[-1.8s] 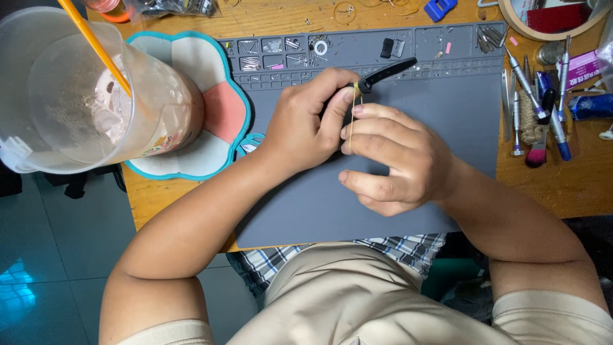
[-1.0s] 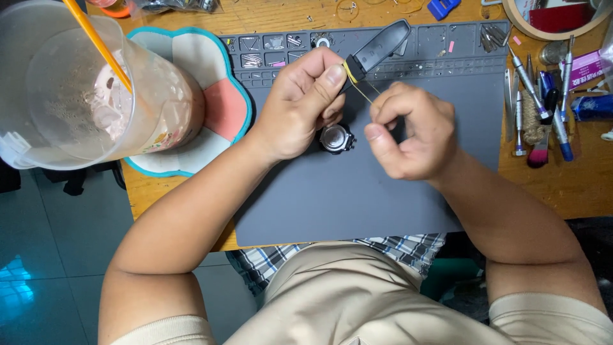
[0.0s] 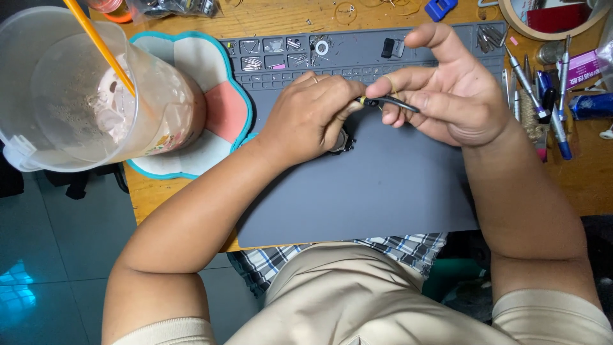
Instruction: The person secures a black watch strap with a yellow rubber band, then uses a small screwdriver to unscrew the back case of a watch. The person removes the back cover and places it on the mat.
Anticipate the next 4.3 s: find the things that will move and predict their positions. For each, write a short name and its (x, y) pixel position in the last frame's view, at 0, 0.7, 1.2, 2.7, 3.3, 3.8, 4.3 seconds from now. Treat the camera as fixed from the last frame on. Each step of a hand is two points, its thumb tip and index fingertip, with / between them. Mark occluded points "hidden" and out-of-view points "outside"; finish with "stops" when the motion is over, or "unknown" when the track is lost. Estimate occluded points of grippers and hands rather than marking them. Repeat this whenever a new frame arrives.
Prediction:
black watch strap: (385, 101) (370, 103) (361, 99) (368, 79) (366, 90) (364, 72) (320, 100)
yellow rubber band: (365, 100) (366, 99) (363, 98) (359, 88) (371, 90) (382, 70) (340, 111)
left hand: (356, 102)/(362, 96) (371, 139)/(363, 95) (361, 104)/(340, 104) (351, 98)/(349, 87) (349, 99)/(360, 78) (351, 84)/(342, 45) (376, 227)/(361, 225)
right hand: (417, 98)/(411, 48) (371, 112)/(394, 48) (379, 125)/(397, 72) (366, 98)/(374, 112) (362, 87)/(368, 76) (377, 71)/(378, 66) (335, 114)/(331, 107)

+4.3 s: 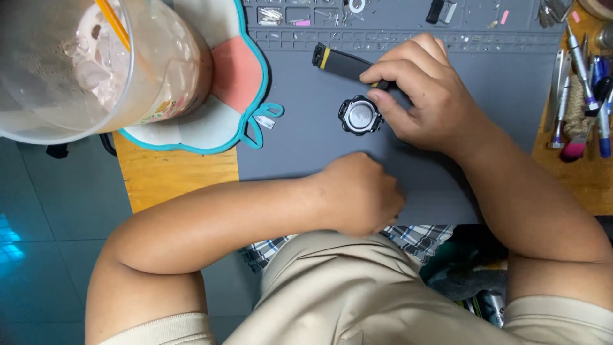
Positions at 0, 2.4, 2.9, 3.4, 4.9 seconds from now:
black watch strap: (352, 68) (334, 62) stops
yellow rubber band: (375, 84) (345, 63) stops
black watch case with silver back: (360, 115) (360, 134) (360, 133) (350, 130) (364, 138)
silver screwdriver with purple band: (580, 69) hidden (489, 85) (553, 67) (563, 60)
left hand: (396, 217)/(377, 212) (379, 148)/(389, 116) (379, 149)/(389, 115) (376, 147)/(386, 114) (377, 148)/(383, 116)

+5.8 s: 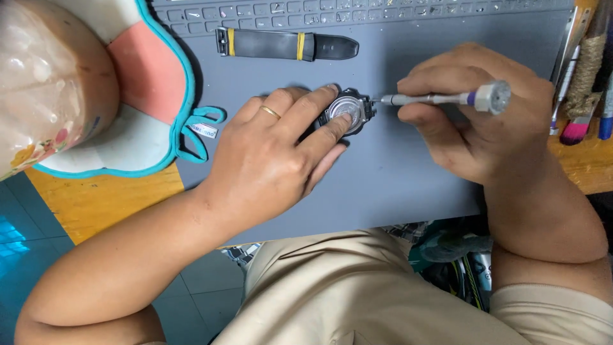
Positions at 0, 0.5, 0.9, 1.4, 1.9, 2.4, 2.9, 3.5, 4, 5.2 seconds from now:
silver screwdriver with purple band: (441, 99) (420, 107) (421, 104) (416, 114) (413, 115) (401, 121) (407, 106) (389, 104) (404, 104) (396, 103)
right hand: (406, 111)/(407, 84) (383, 116)/(394, 95) (384, 119)/(393, 93) (371, 123)/(392, 102) (366, 123)/(401, 106) (373, 133)/(373, 102) (395, 106)/(447, 44) (385, 108)/(407, 96) (398, 108)/(428, 83) (403, 107)/(423, 97)

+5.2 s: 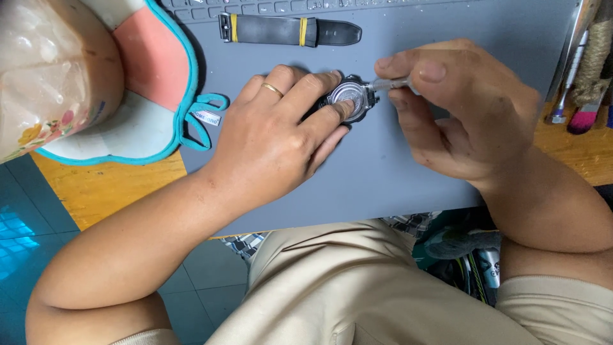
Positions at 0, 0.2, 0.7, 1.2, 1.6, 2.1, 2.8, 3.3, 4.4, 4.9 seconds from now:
black watch case with silver back: (350, 100) (349, 101) (351, 100) (353, 104) (359, 112) (353, 110) stops
silver screwdriver with purple band: (395, 83) (396, 84) (393, 84) (395, 85) (405, 83) (408, 71) (413, 52) (414, 47) (418, 42) (421, 32)
left hand: (348, 124)/(343, 106) (347, 124)/(344, 107) (346, 125)/(345, 105) (349, 130)/(349, 109) (353, 138)/(351, 122) (351, 139)/(348, 120) (349, 137)/(347, 115) stops
right hand: (402, 89)/(420, 73) (385, 91)/(421, 75) (388, 88)/(418, 79) (398, 89)/(418, 66) (397, 93)/(421, 51) (393, 90)/(441, 33) (385, 84)/(454, 2) (390, 78)/outside (377, 81)/outside (376, 76)/outside

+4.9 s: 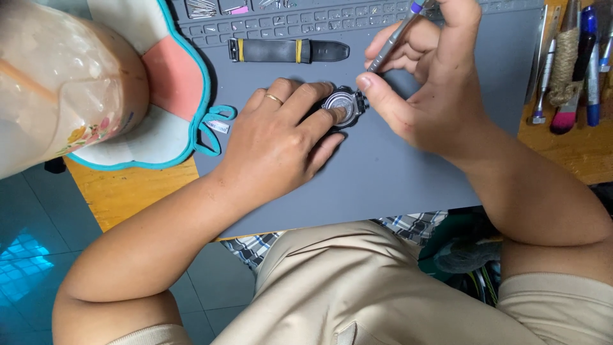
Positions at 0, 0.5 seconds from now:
right hand: (362, 78)/outside (377, 67)/outside

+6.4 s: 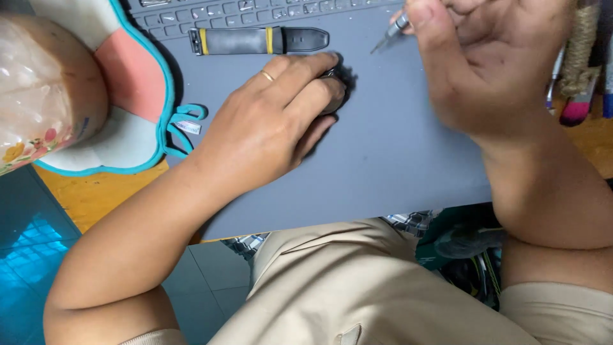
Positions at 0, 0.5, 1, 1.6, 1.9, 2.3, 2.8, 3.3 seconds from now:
black watch case with silver back: (337, 86) (326, 82) (325, 80) (324, 80) (325, 80) (326, 83) stops
silver screwdriver with purple band: hidden (398, 33) (393, 29) (389, 52) (387, 65) (391, 55) (374, 60) (377, 37)
left hand: (334, 113)/(340, 91) (323, 111)/(327, 78) (321, 107)/(322, 78) (321, 106)/(322, 79) (320, 107)/(321, 80) (323, 113)/(323, 79) (325, 114)/(324, 84) (331, 114)/(327, 85)

